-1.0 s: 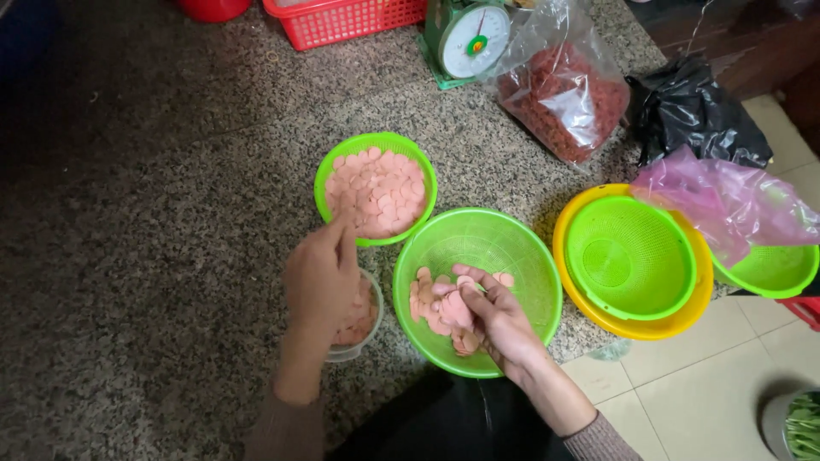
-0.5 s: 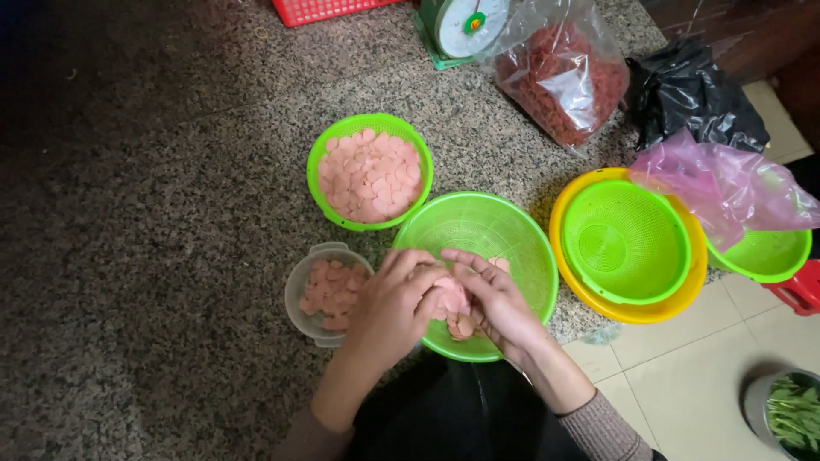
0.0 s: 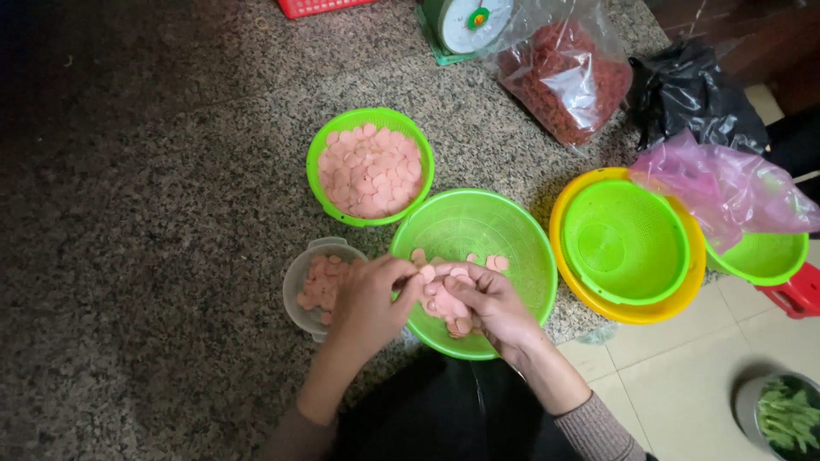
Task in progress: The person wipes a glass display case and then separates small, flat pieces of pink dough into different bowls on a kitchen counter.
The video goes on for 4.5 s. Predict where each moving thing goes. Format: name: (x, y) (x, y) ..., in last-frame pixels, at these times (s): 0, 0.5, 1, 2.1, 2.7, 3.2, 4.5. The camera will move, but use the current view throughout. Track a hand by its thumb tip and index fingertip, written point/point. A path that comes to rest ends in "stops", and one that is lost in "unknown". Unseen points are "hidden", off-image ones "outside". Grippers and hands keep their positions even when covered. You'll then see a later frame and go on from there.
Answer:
handful of pink dough pieces: (451, 295) (462, 279) (461, 284) (462, 282) (474, 280) (457, 295) (471, 286)
left hand: (425, 277)/(419, 279) (436, 263)/(440, 252) (437, 276)/(440, 269) (434, 276)/(437, 262) (414, 272)/(419, 271) (447, 285)/(445, 264) (445, 281)/(445, 266)
right hand: (446, 279)/(432, 268) (464, 282)/(457, 258) (457, 278)/(451, 256) (460, 278)/(456, 259) (473, 274)/(465, 259) (463, 278)/(452, 263) (481, 260)/(458, 256)

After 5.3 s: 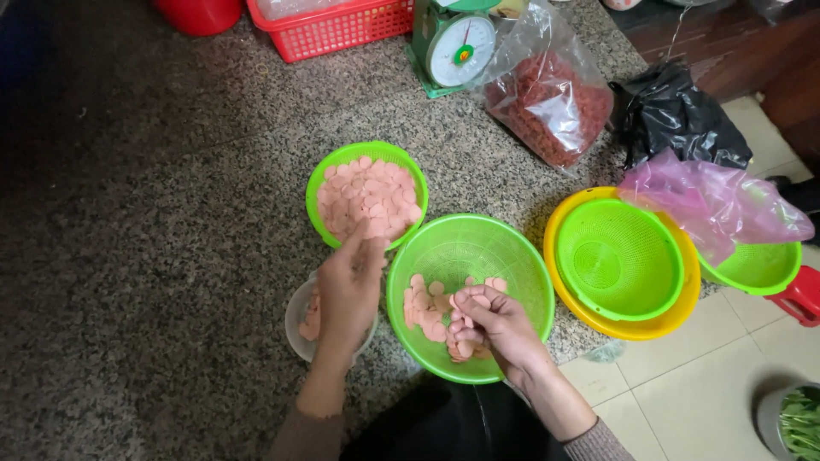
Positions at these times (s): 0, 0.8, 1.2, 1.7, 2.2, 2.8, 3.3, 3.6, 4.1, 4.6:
handful of pink dough pieces: (469, 314) (447, 319) (456, 314) (456, 313) (453, 320) (471, 319) (459, 303) (455, 305) (466, 301) (461, 298)
left hand: (383, 245)/(376, 222) (429, 314)/(433, 312) (420, 317)/(423, 317) (389, 267)/(396, 249) (451, 304)/(451, 302) (386, 248)/(390, 232) (449, 304)/(449, 289) (441, 307)/(442, 296) (403, 274)/(408, 264) (434, 299)/(439, 286)
right hand: (458, 302)/(453, 300) (452, 294)/(436, 312) (467, 290)/(445, 288) (467, 302)/(446, 286) (450, 321)/(455, 266) (470, 296)/(451, 298) (467, 299)/(451, 278) (461, 303)/(452, 281) (471, 295)/(463, 289) (471, 293)/(457, 290)

